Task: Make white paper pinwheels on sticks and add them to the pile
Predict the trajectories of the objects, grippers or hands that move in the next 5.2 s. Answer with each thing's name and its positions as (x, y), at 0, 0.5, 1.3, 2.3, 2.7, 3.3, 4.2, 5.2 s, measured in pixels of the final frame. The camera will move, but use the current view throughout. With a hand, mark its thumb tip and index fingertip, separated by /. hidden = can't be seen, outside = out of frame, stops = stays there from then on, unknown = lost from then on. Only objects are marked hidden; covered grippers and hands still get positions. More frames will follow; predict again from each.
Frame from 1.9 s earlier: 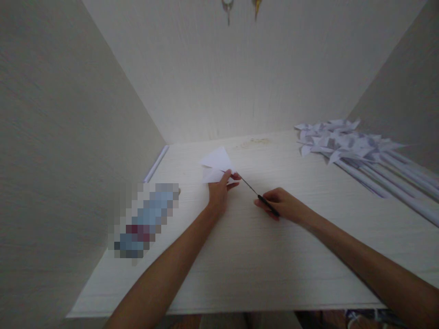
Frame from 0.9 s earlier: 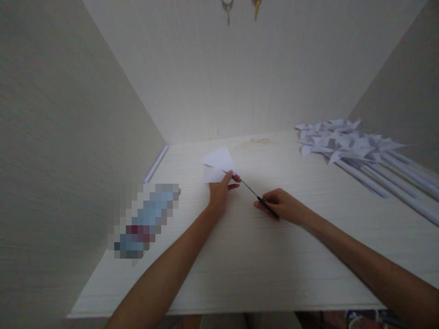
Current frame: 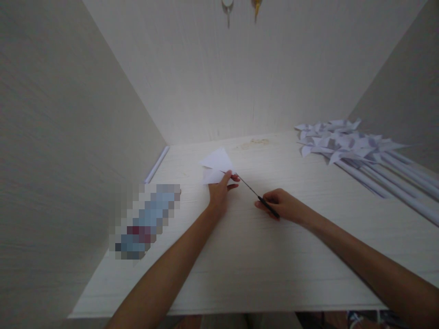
white paper pinwheel sheet: (217, 167) (248, 176) (247, 172) (244, 170) (251, 172) (241, 171) (246, 170) (216, 167)
black-handled scissors: (259, 197) (279, 174) (272, 177) (291, 168) (281, 173) (275, 178) (276, 177) (258, 198)
left hand: (232, 171)/(233, 174) (259, 191)/(257, 184) (230, 169)/(238, 172) (246, 177)/(244, 177) (257, 182)/(252, 175) (250, 178)/(245, 172) (255, 181)/(250, 175) (231, 168)/(230, 170)
right hand: (253, 205)/(270, 213) (260, 187)/(268, 188) (258, 194)/(264, 191) (272, 175)/(275, 178) (263, 185)/(268, 187) (254, 196)/(260, 190) (257, 192)/(265, 191) (252, 205)/(268, 218)

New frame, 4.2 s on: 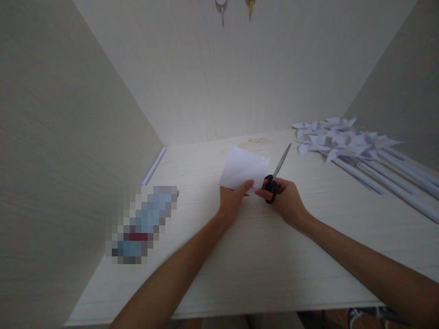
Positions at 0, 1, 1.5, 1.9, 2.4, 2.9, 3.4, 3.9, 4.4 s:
white paper pinwheel sheet: (244, 170) (213, 167) (214, 168) (214, 168) (214, 168) (245, 174) (245, 171) stops
black-handled scissors: (274, 176) (256, 198) (256, 198) (256, 197) (256, 197) (277, 173) (274, 176) (284, 169) (291, 170)
left hand: (253, 180)/(248, 175) (228, 168)/(228, 170) (230, 169)/(230, 172) (230, 170)/(229, 171) (229, 169)/(228, 170) (256, 188)/(253, 179) (252, 183)/(250, 175) (242, 177)/(241, 172) (245, 180)/(241, 174)
right hand: (255, 192)/(263, 190) (251, 205)/(266, 218) (250, 205)/(266, 217) (250, 204)/(266, 216) (250, 205)/(268, 216) (259, 186)/(263, 191) (257, 191)/(264, 190) (264, 183)/(267, 179) (266, 178)/(269, 177)

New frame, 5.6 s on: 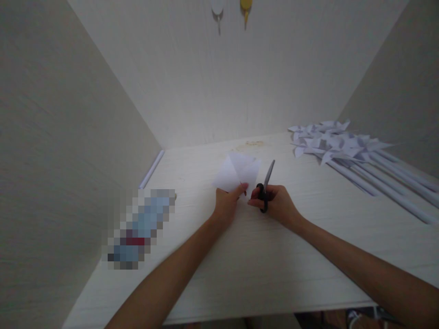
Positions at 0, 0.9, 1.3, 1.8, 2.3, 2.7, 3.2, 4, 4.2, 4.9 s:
white paper pinwheel sheet: (239, 174) (240, 174) (240, 176) (212, 173) (214, 173) (213, 173) (214, 173) (241, 177) stops
black-handled scissors: (265, 186) (265, 185) (267, 181) (254, 202) (253, 202) (253, 202) (253, 202) (272, 177) (270, 178) (267, 181)
left hand: (247, 184)/(245, 183) (248, 186)/(246, 181) (248, 185)/(246, 188) (223, 172)/(225, 177) (225, 173)/(226, 177) (225, 173)/(226, 177) (225, 173)/(227, 178) (251, 190)/(251, 188) stops
right hand: (248, 204)/(253, 198) (249, 197)/(253, 200) (250, 193)/(255, 198) (247, 210)/(266, 220) (246, 209)/(266, 220) (247, 209)/(266, 219) (248, 209)/(267, 220) (255, 192)/(260, 191) (253, 196)/(259, 193) (253, 200)/(258, 194)

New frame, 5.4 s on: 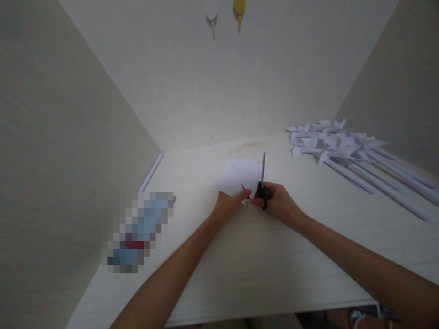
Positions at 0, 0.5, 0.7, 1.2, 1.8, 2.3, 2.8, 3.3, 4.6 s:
white paper pinwheel sheet: (239, 179) (242, 187) (242, 187) (242, 185) (240, 184) (234, 179) (236, 180) (243, 189) (248, 195)
black-handled scissors: (262, 183) (282, 171) (278, 172) (274, 173) (269, 176) (277, 173) (270, 185) stops
left hand: (249, 190)/(248, 189) (245, 201)/(245, 189) (244, 200)/(245, 189) (241, 188)/(239, 185) (238, 185)/(237, 184) (233, 181)/(231, 178) (234, 182)/(233, 181) (241, 189)/(240, 185) (249, 195)/(246, 197)
right hand: (250, 203)/(256, 197) (265, 177)/(270, 181) (261, 185)/(268, 183) (258, 190)/(267, 187) (256, 193)/(264, 190) (280, 183)/(282, 181) (281, 189)/(278, 188) (267, 190)/(261, 187) (258, 195)/(259, 197)

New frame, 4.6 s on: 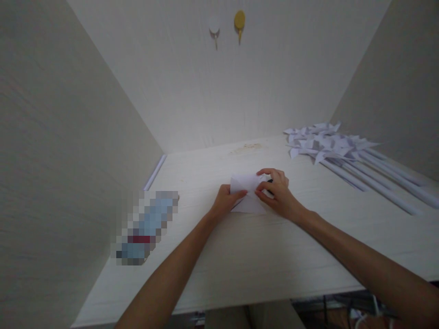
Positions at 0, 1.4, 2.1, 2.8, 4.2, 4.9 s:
white paper pinwheel sheet: (248, 193) (253, 196) (239, 184) (249, 189) (255, 198) (241, 185)
left hand: (248, 192)/(246, 195) (248, 191)/(249, 189) (238, 183)/(234, 180) (250, 190)/(245, 185) (253, 200)/(247, 182) (238, 181)/(228, 173)
right hand: (257, 192)/(258, 195) (256, 195)/(259, 176) (262, 189)/(259, 183) (252, 190)/(255, 192) (256, 199)/(260, 177) (252, 197)/(250, 195)

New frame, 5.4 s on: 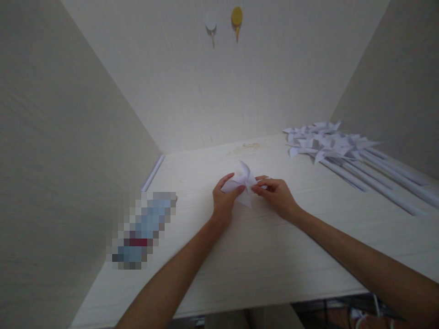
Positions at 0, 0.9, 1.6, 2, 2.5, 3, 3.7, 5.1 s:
white paper pinwheel sheet: (245, 186) (249, 187) (251, 198) (252, 201) (251, 201) (236, 184) (246, 184) (252, 191)
left hand: (245, 186)/(233, 174) (251, 189)/(242, 178) (253, 196)/(238, 177) (253, 202)/(237, 178) (251, 200)/(236, 177) (235, 182)/(234, 178) (245, 187)/(234, 175) (251, 192)/(242, 180)
right hand: (251, 189)/(252, 191) (253, 188)/(258, 192) (252, 198)/(260, 199) (254, 200)/(261, 201) (253, 199)/(260, 201) (253, 198)/(248, 189) (248, 191)/(249, 194) (254, 191)/(265, 185)

